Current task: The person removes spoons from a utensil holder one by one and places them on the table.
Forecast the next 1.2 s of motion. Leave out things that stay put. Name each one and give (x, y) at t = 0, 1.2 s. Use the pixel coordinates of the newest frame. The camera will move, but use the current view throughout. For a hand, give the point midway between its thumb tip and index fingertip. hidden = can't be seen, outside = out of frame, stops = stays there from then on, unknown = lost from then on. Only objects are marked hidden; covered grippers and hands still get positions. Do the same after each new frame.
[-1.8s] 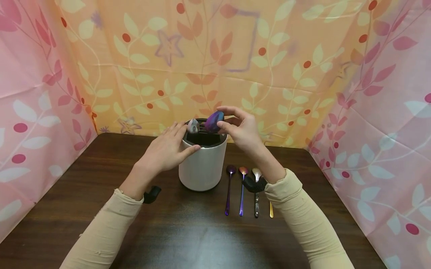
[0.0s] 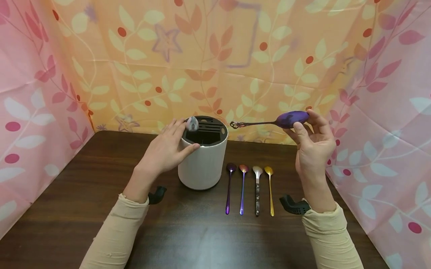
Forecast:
iridescent purple spoon with ornate handle: (273, 123) (289, 165)
right hand: (299, 116) (297, 141)

